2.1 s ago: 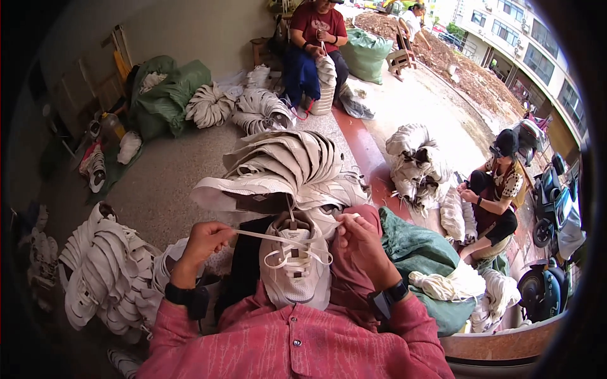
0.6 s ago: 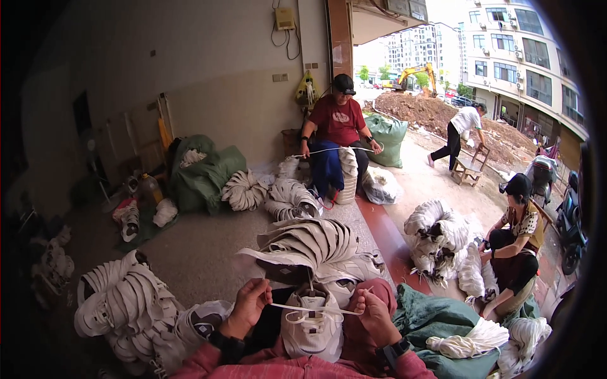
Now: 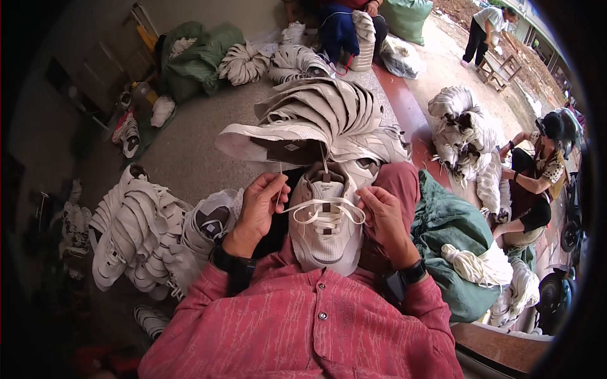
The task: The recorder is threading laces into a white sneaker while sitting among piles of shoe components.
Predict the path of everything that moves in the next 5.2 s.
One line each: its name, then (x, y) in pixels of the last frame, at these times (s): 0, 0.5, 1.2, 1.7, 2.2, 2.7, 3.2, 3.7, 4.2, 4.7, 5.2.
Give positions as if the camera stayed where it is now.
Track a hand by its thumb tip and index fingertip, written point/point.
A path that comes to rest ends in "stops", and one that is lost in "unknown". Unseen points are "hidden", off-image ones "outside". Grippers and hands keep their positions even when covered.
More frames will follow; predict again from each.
left hand: (280, 178)/(283, 179) (292, 201)/(293, 204) (305, 199)/(301, 204) (308, 206)/(313, 191) (314, 208)/(312, 191) (318, 207)/(311, 203) (313, 209)/(302, 211) (309, 218)/(301, 213) (337, 197)/(336, 192) (331, 198)/(329, 193) (309, 181)/(315, 175)
right hand: (365, 189)/(360, 194) (355, 204)/(353, 213) (353, 198)/(354, 194) (335, 195)/(329, 190) (341, 178)/(341, 177) (343, 176)/(343, 174) (350, 198)/(343, 186) (345, 206)/(339, 198) (349, 202)/(342, 195) (351, 201)/(343, 194) (356, 174)/(355, 138)

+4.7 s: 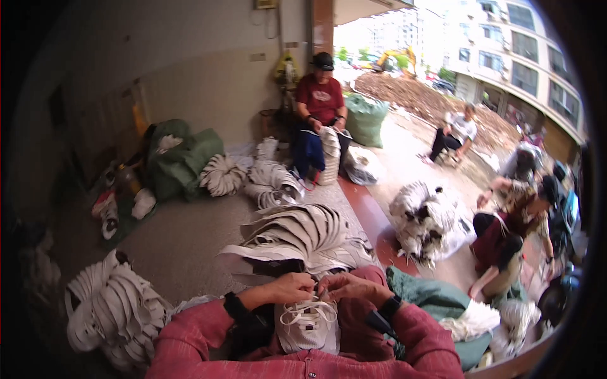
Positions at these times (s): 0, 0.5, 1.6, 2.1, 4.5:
left hand: (310, 298)/(307, 295) (289, 286)/(294, 281) (291, 289)/(302, 283) stops
right hand: (327, 298)/(319, 294) (329, 276)/(325, 249) (539, 37)/(530, 26) (423, 269)/(423, 259) (500, 8)/(497, 0)

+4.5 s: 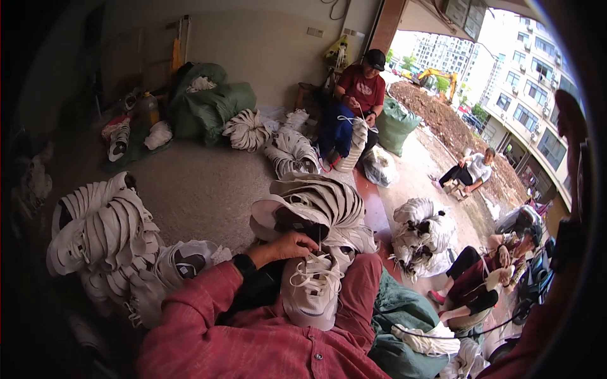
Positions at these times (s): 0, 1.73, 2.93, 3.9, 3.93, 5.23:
left hand: (307, 254)/(317, 248) (307, 252)/(316, 245) (303, 251)/(311, 246) (301, 249)/(311, 243) (301, 249)/(311, 243) (324, 270)/(326, 265)

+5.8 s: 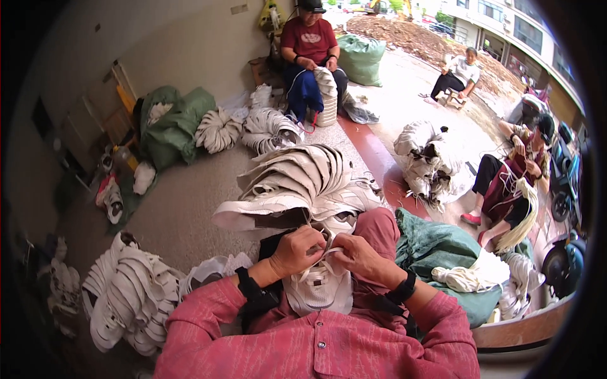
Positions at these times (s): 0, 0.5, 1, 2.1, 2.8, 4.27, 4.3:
left hand: (320, 250)/(320, 244) (318, 251)/(319, 246) (317, 246)/(313, 247) (298, 265)/(299, 257) (298, 273)/(301, 262) (298, 283)/(299, 268) (299, 283)/(299, 269)
right hand: (335, 253)/(336, 249) (329, 253)/(331, 248) (329, 249)/(334, 251) (347, 263)/(349, 261) unknown

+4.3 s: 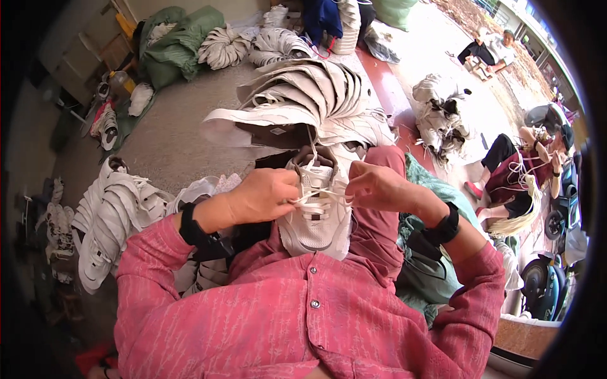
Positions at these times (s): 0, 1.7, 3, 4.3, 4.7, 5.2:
white shoelace: (318, 194) (316, 176) (314, 178) (305, 183) stops
left hand: (292, 214)/(294, 198) (307, 154)/(311, 149) (313, 151)/(315, 149) (305, 152)/(307, 151) stops

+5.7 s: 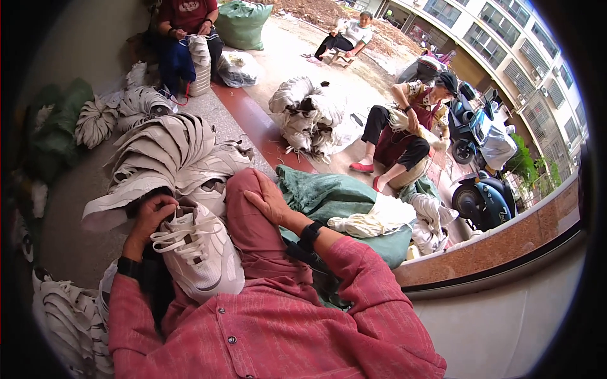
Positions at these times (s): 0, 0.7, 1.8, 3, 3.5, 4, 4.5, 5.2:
left hand: (173, 208)/(174, 206) (170, 208)/(172, 205) (166, 220)/(177, 206) (163, 225)/(171, 212) (155, 220)/(157, 216) (155, 235)/(154, 228) (161, 233)/(157, 224) (161, 230)/(159, 222)

